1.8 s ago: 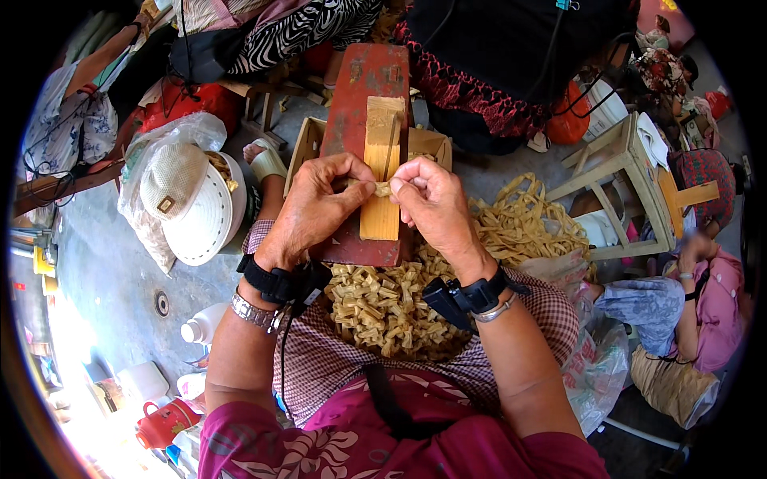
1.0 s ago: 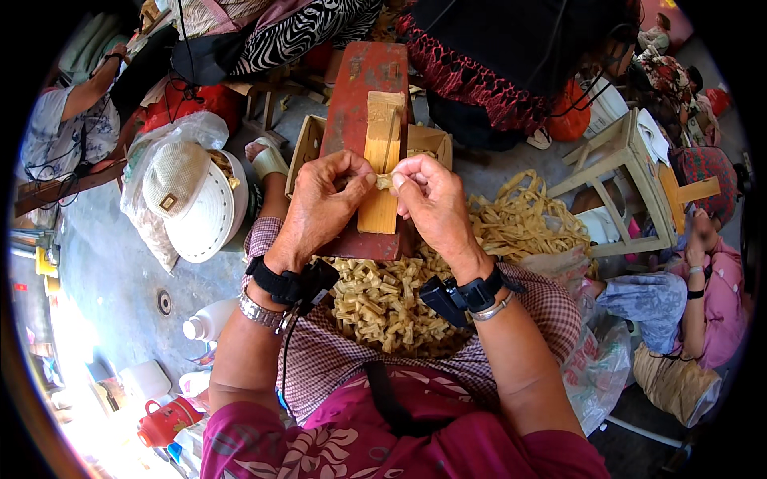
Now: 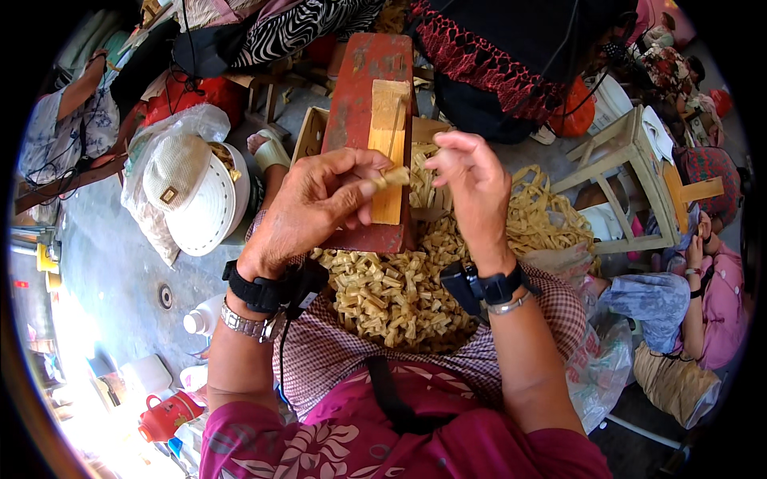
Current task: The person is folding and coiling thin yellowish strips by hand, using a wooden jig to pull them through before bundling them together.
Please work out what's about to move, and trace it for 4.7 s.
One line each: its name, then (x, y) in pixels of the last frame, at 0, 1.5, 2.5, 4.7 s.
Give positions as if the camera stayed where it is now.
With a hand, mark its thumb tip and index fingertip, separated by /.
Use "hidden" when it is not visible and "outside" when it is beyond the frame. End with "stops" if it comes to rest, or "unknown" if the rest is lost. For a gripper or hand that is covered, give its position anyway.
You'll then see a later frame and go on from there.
short folded yellowish strip: (391, 178) (360, 167) (390, 163) hidden
left hand: (374, 186)/(386, 173) (346, 160)/(351, 163) (379, 157)/(379, 159) (371, 300)/(373, 291)
right hand: (439, 157)/(438, 141) (416, 256)/(404, 242) (406, 161)/(403, 166) (479, 250)/(484, 241)

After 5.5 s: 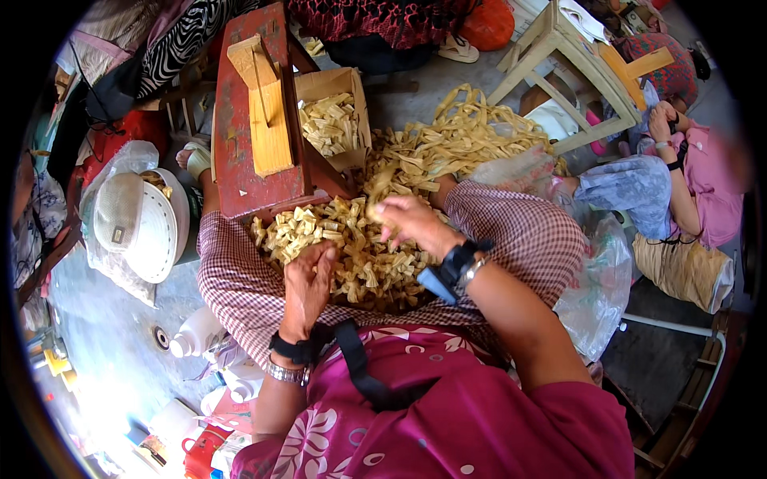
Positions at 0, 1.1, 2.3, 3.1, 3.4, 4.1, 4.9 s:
long yellowish strip: (379, 198) (398, 213) (304, 332) (357, 336) (368, 334) (395, 307) (320, 308)
left hand: (330, 253)/(333, 253) (336, 277)/(351, 296) (307, 354)/(309, 359) (369, 349)/(357, 305) (379, 345)/(360, 278) (317, 309)/(361, 317) (355, 303)/(354, 298)
right hand: (376, 209)/(374, 218) (410, 264)/(390, 274) (318, 335)/(329, 328) (359, 312)/(351, 299) (359, 307)/(350, 289) (440, 266)/(433, 262) (354, 318)/(353, 299)

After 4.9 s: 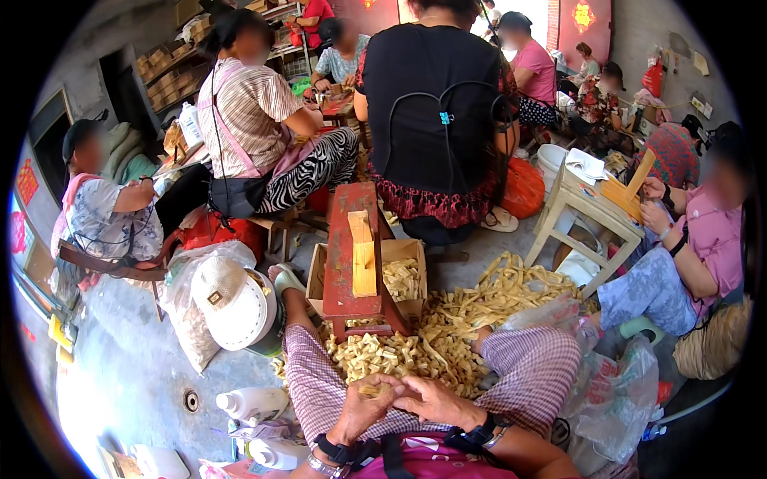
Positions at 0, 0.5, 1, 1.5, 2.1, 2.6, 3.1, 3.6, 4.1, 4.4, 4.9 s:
long yellowish strip: (373, 389) (371, 340) (373, 242) (397, 280) (348, 419) (363, 371) (387, 379) (405, 417) (395, 410) (407, 403) (415, 405)
left hand: (399, 387)/(399, 387) (342, 321)/(341, 333) (350, 233)/(353, 239) (377, 336)/(377, 341) (370, 365)/(383, 373) (362, 394)/(361, 386) (380, 390)/(382, 385) (389, 411)/(390, 398) (390, 399)/(396, 390) (407, 410)/(410, 376) (401, 390)/(418, 382)
right hand: (396, 400)/(397, 392) (398, 347)/(411, 353) (394, 237)/(407, 249) (407, 292)/(407, 302) (364, 431)/(359, 432) (376, 374)/(379, 387) (392, 391)/(399, 385) (398, 393)/(405, 410) (400, 404)/(403, 400) (411, 400)/(401, 392) (421, 377)/(416, 361)

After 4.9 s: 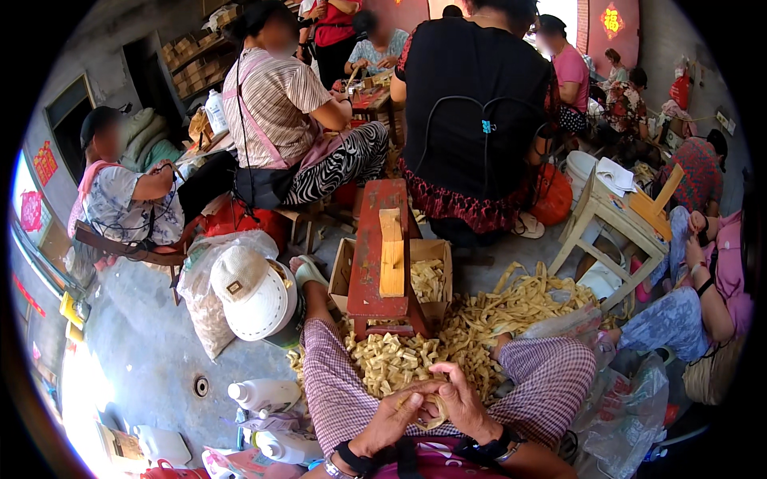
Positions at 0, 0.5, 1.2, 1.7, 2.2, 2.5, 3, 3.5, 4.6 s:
long yellowish strip: (431, 412) (438, 398) (410, 379) (400, 385) (402, 386) (398, 290) (411, 254) (402, 381) (415, 385)
left hand: (420, 396)/(437, 388) (389, 376)/(415, 386) (379, 359)/(407, 371) (364, 367)/(364, 366) (377, 370)/(376, 371) (371, 279)/(371, 284) (368, 237)/(369, 244) (385, 384)/(389, 381) (371, 413)/(365, 403)
right hand: (441, 385)/(437, 368) (470, 389)/(472, 392) (429, 386)/(430, 379) (439, 395)/(441, 392) (422, 393)/(430, 403) (422, 292)/(428, 299) (431, 255)/(437, 259) (373, 410)/(377, 405) (374, 406)/(383, 410)

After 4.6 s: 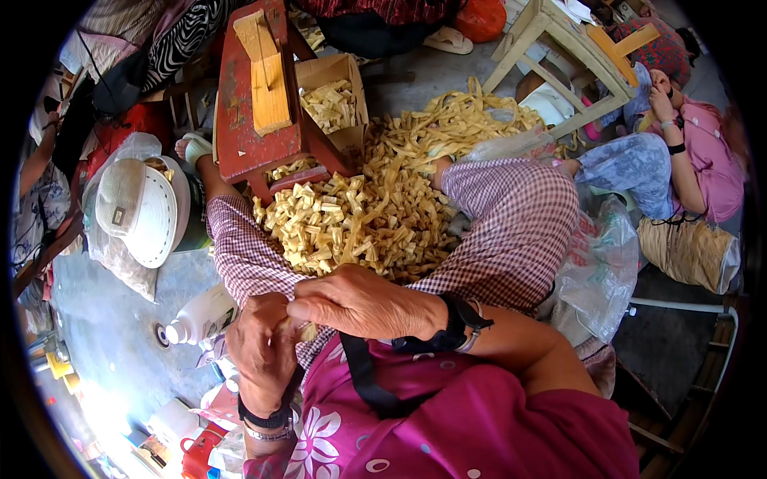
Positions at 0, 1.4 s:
left hand: (297, 317)/(282, 309) (259, 244)/(317, 249)
right hand: (294, 313)/(311, 307) (376, 258)/(386, 252)

